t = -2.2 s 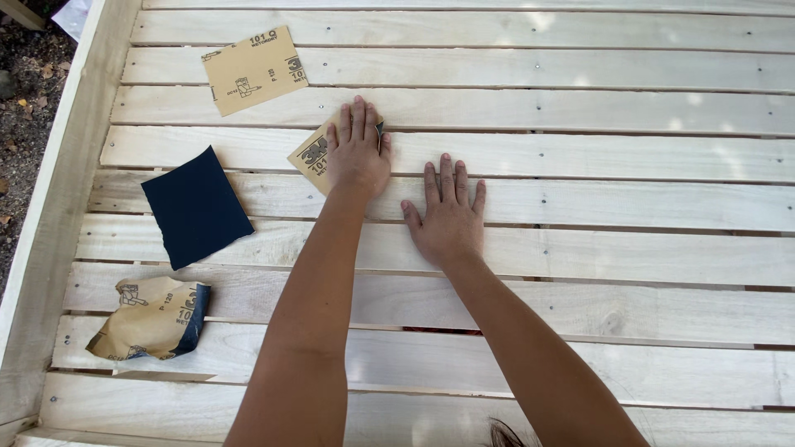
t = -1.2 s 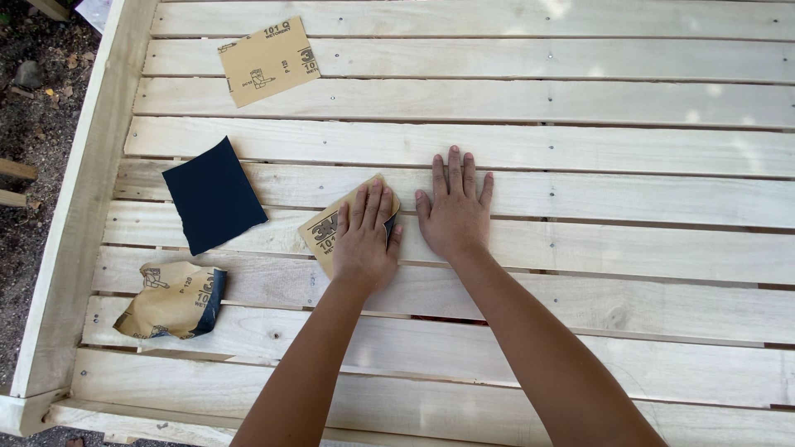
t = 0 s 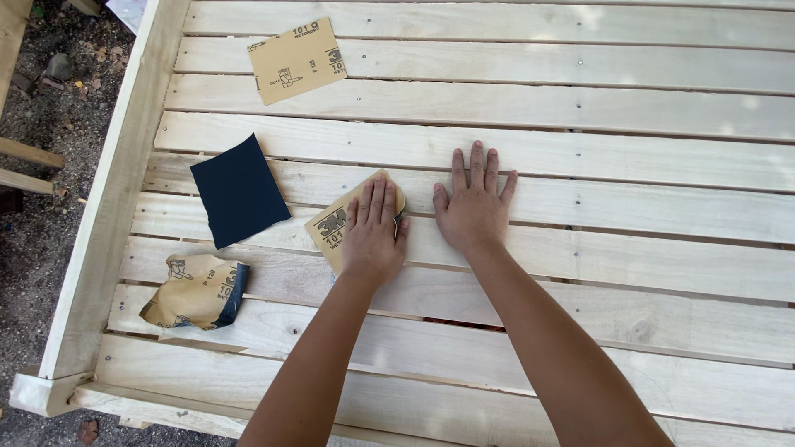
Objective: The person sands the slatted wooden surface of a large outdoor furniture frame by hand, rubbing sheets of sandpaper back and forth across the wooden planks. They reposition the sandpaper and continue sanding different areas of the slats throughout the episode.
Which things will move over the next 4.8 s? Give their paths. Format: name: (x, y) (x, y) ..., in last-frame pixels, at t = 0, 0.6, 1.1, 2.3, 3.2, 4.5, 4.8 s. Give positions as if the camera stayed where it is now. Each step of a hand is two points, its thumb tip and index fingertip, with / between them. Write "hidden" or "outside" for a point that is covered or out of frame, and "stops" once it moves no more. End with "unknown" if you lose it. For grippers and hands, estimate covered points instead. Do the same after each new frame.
folded tan sandpaper sheet: (352, 221) (352, 228) (353, 216) (360, 185) (384, 220) (393, 201) (393, 160)
left hand: (407, 214)/(387, 175) (406, 224)/(385, 185) (411, 210)/(387, 173) (416, 180)/(396, 144) (442, 216)/(427, 177) (451, 194)/(436, 157) (452, 150)/(435, 114)
right hand: (439, 186)/(461, 150) (437, 182)/(458, 148) (435, 184)/(458, 150) (436, 186)/(458, 151) (479, 209)/(511, 173) (476, 199)/(503, 163) (477, 198)/(503, 162)

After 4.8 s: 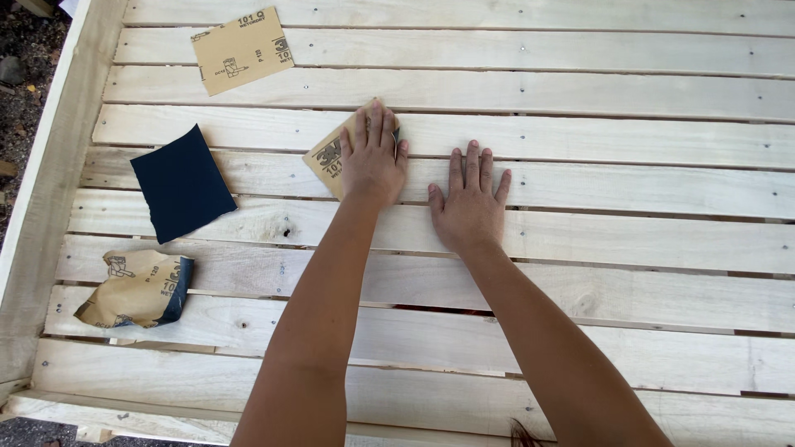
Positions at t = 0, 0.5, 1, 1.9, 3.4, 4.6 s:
folded tan sandpaper sheet: (349, 151) (346, 147) (342, 220) (337, 157) (320, 158) (319, 221)
left hand: (407, 139)/(389, 105) (404, 127)/(385, 93) (396, 219)/(388, 183) (392, 140)/(380, 106) (370, 141)/(357, 110) (369, 206)/(345, 172)

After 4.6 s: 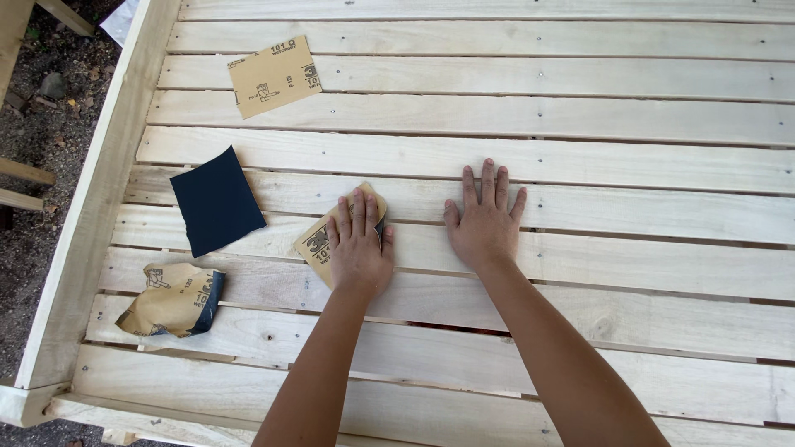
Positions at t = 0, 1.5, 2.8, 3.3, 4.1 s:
folded tan sandpaper sheet: (340, 236) (384, 214) (380, 237) (387, 223) (384, 245)
left hand: (389, 223)/(367, 190) (437, 200)/(425, 164) (431, 231)/(412, 195) (440, 217)/(423, 180) (436, 244)/(428, 207)
right hand: (450, 202)/(470, 168) (467, 216)/(484, 180) stops

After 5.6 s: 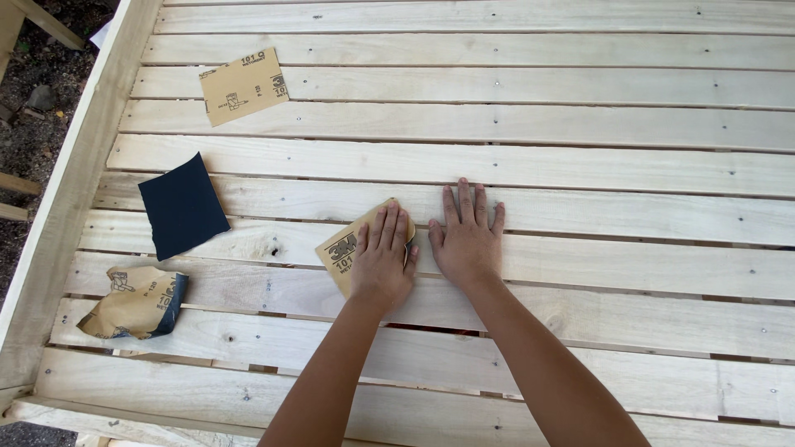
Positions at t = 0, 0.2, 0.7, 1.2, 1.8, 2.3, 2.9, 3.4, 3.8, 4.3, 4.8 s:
folded tan sandpaper sheet: (363, 248) (368, 180) (365, 244) (366, 194) (352, 152) (329, 186) (320, 224) (360, 225) (404, 158) (396, 227) (406, 241)
left hand: (416, 245)/(401, 207) (420, 163)/(403, 133) (418, 245)/(405, 207) (421, 184)/(406, 152) (399, 137)/(387, 109) (377, 177)/(369, 147) (368, 220)/(359, 198) (411, 234)/(410, 199) (458, 148)/(446, 115) (448, 227)/(443, 195) (454, 242)/(449, 209)
right hand: (432, 222)/(449, 187) (433, 225)/(449, 189) (433, 221)/(450, 186) (435, 222)/(449, 187) (428, 200)/(448, 168) (430, 201)/(451, 169) (433, 190)/(454, 158) (452, 220)/(475, 188) (479, 217)/(510, 188) (477, 219)/(488, 183) (469, 203)/(481, 169)

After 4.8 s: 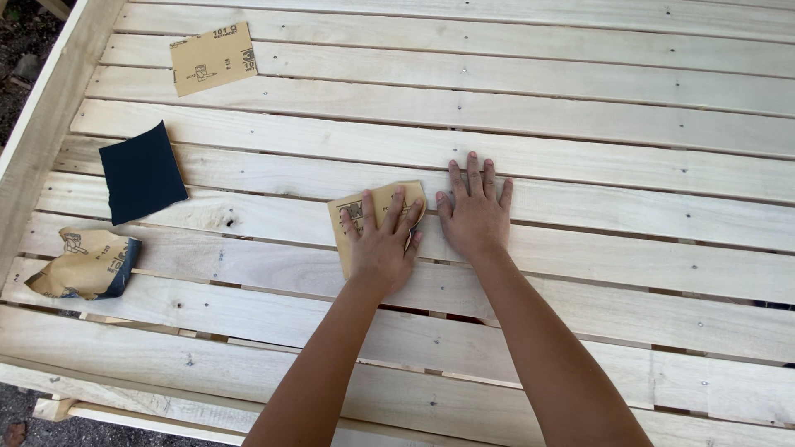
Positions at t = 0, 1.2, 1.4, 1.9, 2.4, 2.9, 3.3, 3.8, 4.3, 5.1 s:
folded tan sandpaper sheet: (374, 227) (380, 127) (381, 197) (389, 127) (390, 208) (394, 224) (396, 141) (386, 210) (391, 211) (371, 225)
left hand: (421, 231)/(420, 198) (427, 122)/(420, 95) (427, 203)/(417, 167) (438, 126)/(434, 97) (442, 213)/(438, 179) (446, 236)/(440, 192) (450, 132)/(443, 102) (439, 219)/(437, 185) (438, 222)/(437, 185) (420, 231)/(422, 197)
right hand: (439, 194)/(454, 161) (443, 173)/(456, 150) (448, 172)/(464, 151) (453, 165)/(464, 150) (455, 172)/(464, 154) (453, 167)/(463, 154) (458, 168)/(465, 154) (448, 171)/(459, 158) stops

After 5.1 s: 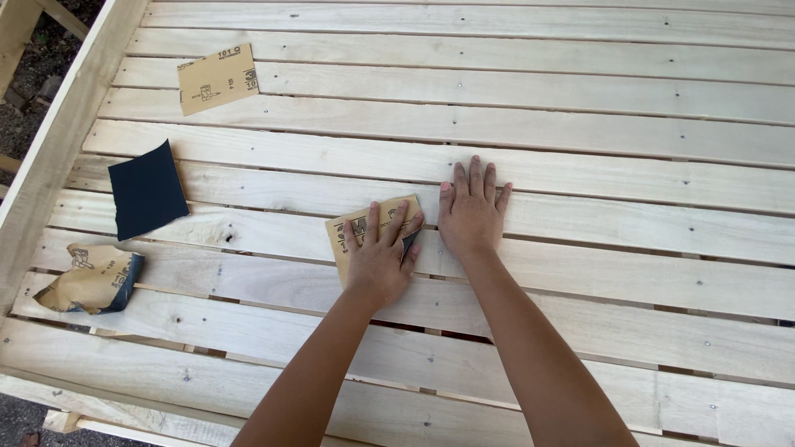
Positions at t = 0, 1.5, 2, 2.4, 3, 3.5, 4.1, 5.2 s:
folded tan sandpaper sheet: (371, 240) (344, 224) (364, 186) (396, 124) (399, 147) (401, 192) (402, 172) (406, 149)
left hand: (420, 245)/(423, 211) (383, 223)/(387, 192) (410, 189)/(413, 160) (442, 120)/(443, 93) (443, 144)/(448, 116) (448, 196)/(452, 163) (449, 180)/(445, 146) (452, 157)/(452, 127)
right hand: (445, 184)/(461, 163) (445, 191)/(464, 163) (455, 181)/(469, 150) (456, 155)/(479, 126) (464, 128)/(483, 103) (472, 121)/(489, 107) (469, 120)/(483, 107) (468, 120)/(481, 109)

